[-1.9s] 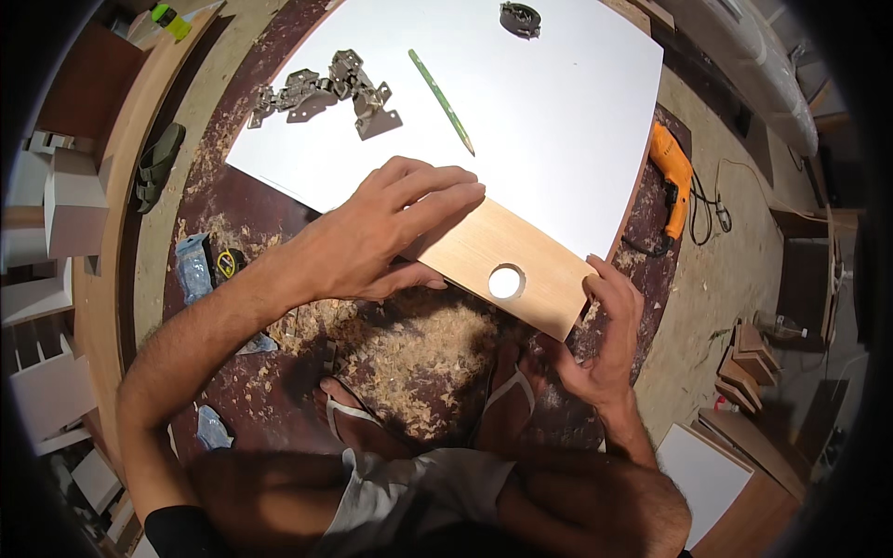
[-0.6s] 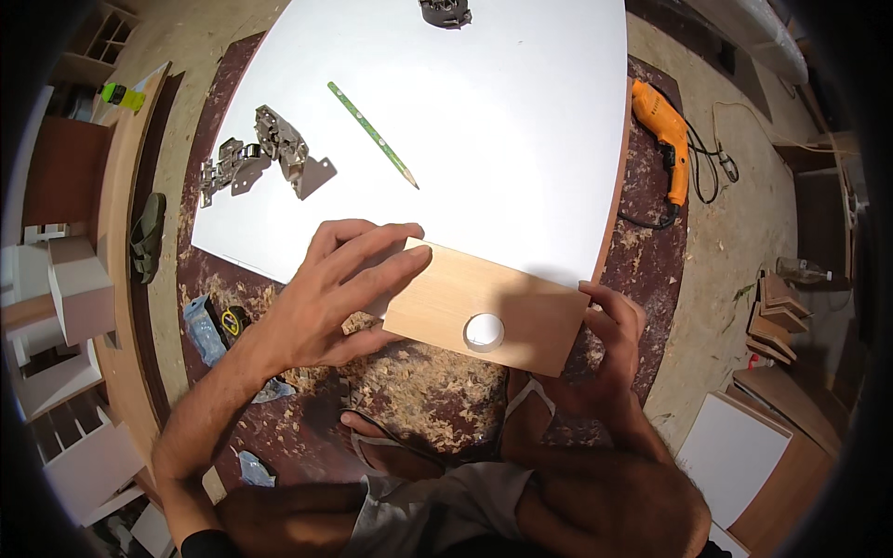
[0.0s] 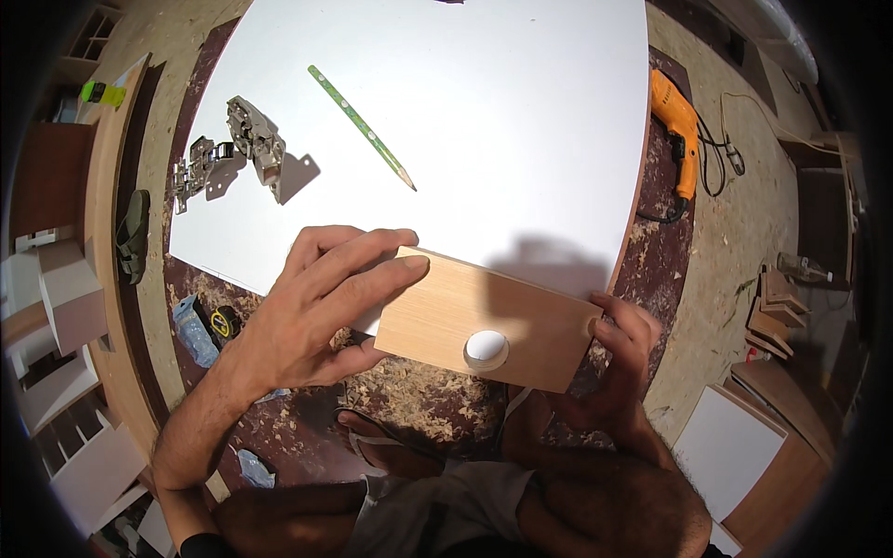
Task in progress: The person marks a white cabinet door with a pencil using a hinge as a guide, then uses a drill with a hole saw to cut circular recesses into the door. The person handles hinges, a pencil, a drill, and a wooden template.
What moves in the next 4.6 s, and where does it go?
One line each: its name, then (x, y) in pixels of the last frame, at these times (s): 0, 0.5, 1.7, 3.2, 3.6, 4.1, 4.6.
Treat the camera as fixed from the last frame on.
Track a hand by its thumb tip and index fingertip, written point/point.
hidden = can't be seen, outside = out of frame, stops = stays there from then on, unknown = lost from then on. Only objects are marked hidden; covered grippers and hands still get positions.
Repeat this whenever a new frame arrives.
wooden template with round hole: (484, 319) (486, 318) (488, 314) (486, 313) (485, 312) (491, 312) (494, 303)
left hand: (385, 344)/(419, 262) (392, 346)/(417, 261) (414, 355)/(431, 249) (397, 342)/(424, 259) (411, 366)/(430, 249) (390, 320)/(425, 241) (391, 308)/(426, 247)
right hand: (551, 364)/(597, 318) (547, 363)/(595, 312) (553, 359)/(606, 294) (536, 355)/(592, 302) (538, 355)/(607, 299) (554, 354)/(619, 289) (558, 350)/(615, 291)

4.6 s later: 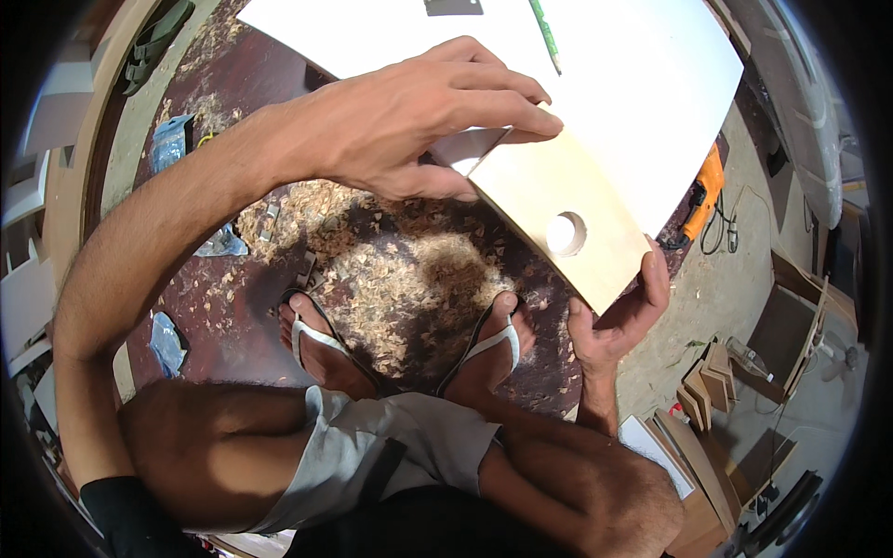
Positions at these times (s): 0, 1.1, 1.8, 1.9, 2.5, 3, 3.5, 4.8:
wooden template with round hole: (565, 208) (565, 209) (554, 219) (551, 219) (551, 221) (573, 215) stops
orange corded drill: (709, 181) (709, 181) (709, 181) (709, 181) (709, 181) (709, 181) (709, 181) (759, 238)
left hand: (457, 172)/(545, 123) (464, 191)/(548, 126) (445, 191)/(533, 131) (442, 193)/(532, 131) (444, 216)/(526, 123) (427, 252)/(503, 86) outside (566, 480)/(537, 472)
right hand: (574, 292)/(652, 252) (567, 294)/(650, 252) (550, 286)/(633, 256) (548, 286)/(635, 255) (527, 312)/(642, 262) (637, 313)/(694, 262) (729, 208)/(741, 188) (756, 246)/(760, 230)

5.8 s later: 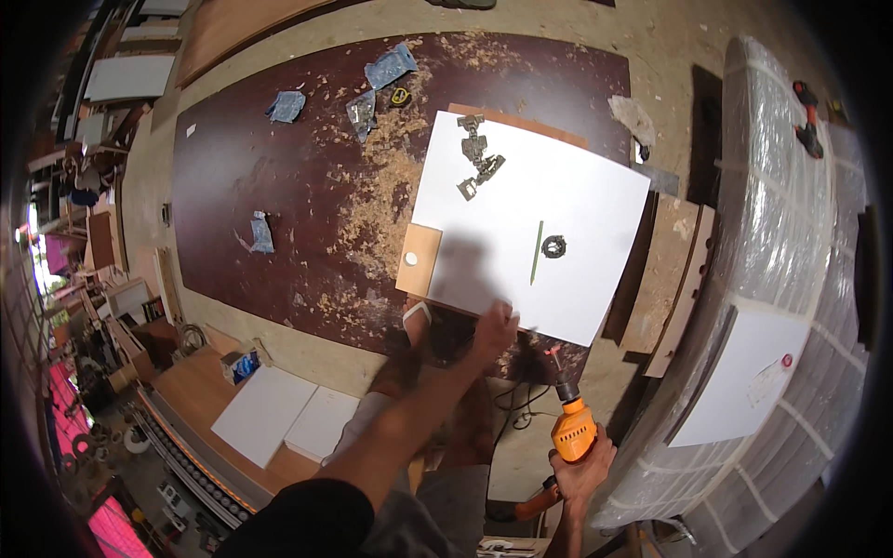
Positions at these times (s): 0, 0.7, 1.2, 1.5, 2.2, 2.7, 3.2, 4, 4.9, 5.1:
orange corded drill: (572, 438) (350, 384) (329, 385) (400, 366) (568, 295) (558, 288) (468, 315) stops
left hand: (518, 310)/(514, 307) (345, 335)/(374, 334) (340, 345)/(368, 342) (420, 329)/(435, 326) (482, 283)/(459, 263) (431, 288)/(390, 259) (439, 292)/(395, 261) (439, 291)/(408, 269) stops
right hand: (557, 455)/(597, 424) (370, 412)/(401, 369) (380, 395)/(385, 379) (424, 386)/(459, 355) (554, 298)/(592, 287) (556, 292)/(600, 284) (484, 259)/(462, 227) (444, 225)/(419, 220) (456, 230)/(419, 221) (454, 231)/(418, 221)

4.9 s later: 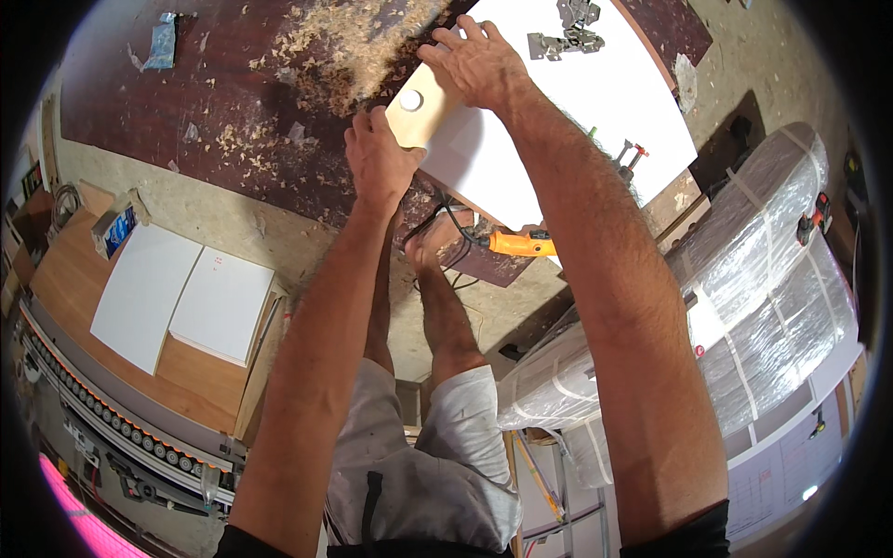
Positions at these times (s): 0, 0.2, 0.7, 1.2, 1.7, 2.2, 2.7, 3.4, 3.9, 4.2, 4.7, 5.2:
wooden template with round hole: (420, 107) (421, 108) (421, 108) (420, 106) (420, 106) (419, 108) (428, 98) (428, 100) (429, 100) (426, 98) (423, 93) (411, 90)
orange corded drill: (540, 244) (540, 244) (540, 244) (540, 244) (540, 244) (540, 244) (585, 217) (591, 216) (632, 306) (632, 279) (449, 281) (144, 40)
right hand: (473, 82)/(425, 50) (472, 82)/(425, 50) (477, 84)/(426, 52) (466, 80)/(432, 55) (471, 76)/(441, 57) (451, 71)/(432, 56) (567, 202)/(626, 206) (561, 205)/(597, 197) (607, 308)/(656, 269) (587, 284)/(658, 234) (449, 309)/(522, 206) (422, 141)/(482, 0)

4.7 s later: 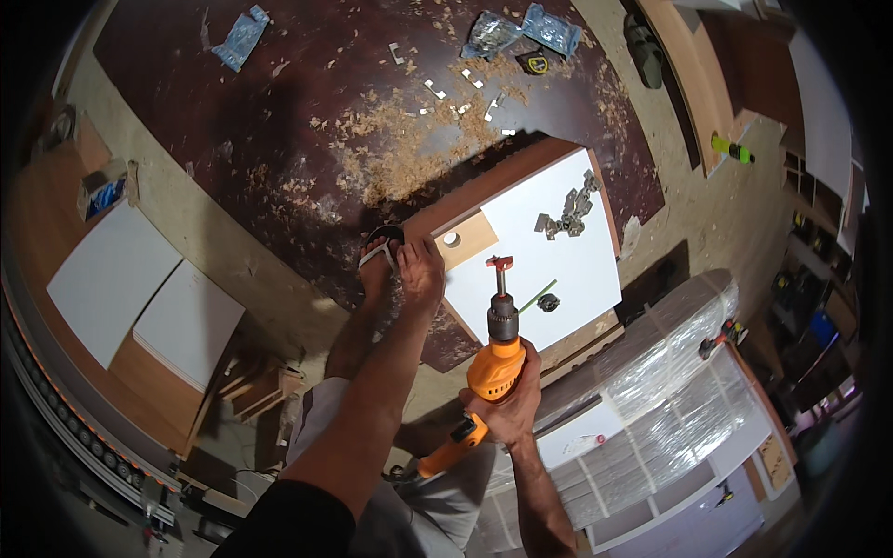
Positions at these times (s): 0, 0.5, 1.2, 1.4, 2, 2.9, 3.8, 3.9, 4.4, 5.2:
orange corded drill: (493, 379) (521, 299) (531, 278) (534, 292) (516, 314) (470, 320) (479, 319) (483, 320) (484, 314) (477, 303)
left hand: (431, 261)/(421, 236) (433, 255)/(426, 238) (430, 261)/(424, 240) (437, 270)/(427, 237) (432, 252)/(426, 244) (473, 270)/(483, 273) (473, 277)/(491, 276) (474, 278)/(493, 277) (476, 272)/(493, 270) (479, 266)/(489, 265)
right hand: (464, 391)/(515, 339) (507, 317)/(553, 245) (514, 302)/(542, 246) (520, 318)/(547, 267) (510, 327)/(543, 272) (471, 327)/(500, 262) (508, 364)/(511, 338) (511, 366)/(513, 339) (511, 355)/(513, 335) (490, 341)/(507, 291)

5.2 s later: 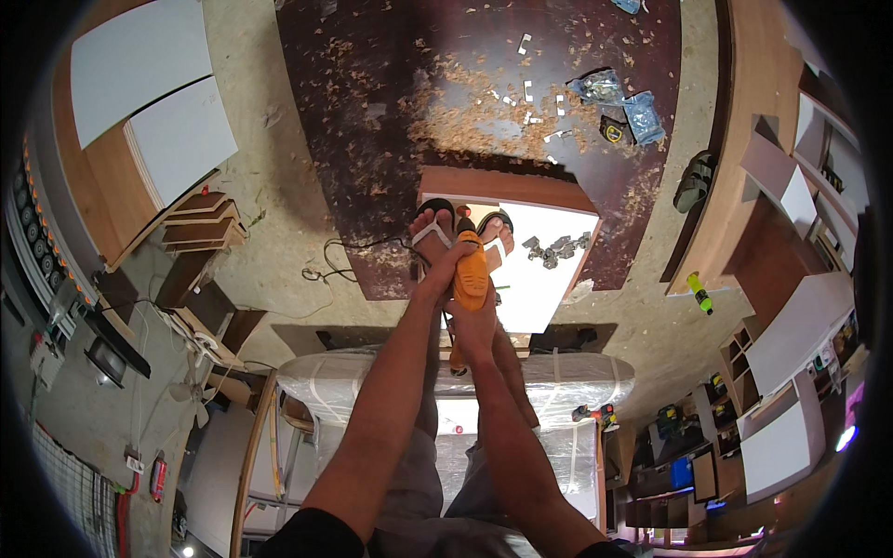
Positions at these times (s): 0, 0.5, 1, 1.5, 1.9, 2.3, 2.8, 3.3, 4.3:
left hand: (471, 244)/(474, 246) (470, 241)/(479, 251) (475, 249)/(471, 247) (486, 255)/(452, 237) (487, 256)/(481, 254) stops
right hand: (448, 304)/(479, 275) (444, 299)/(480, 268) (442, 294)/(483, 258) stops

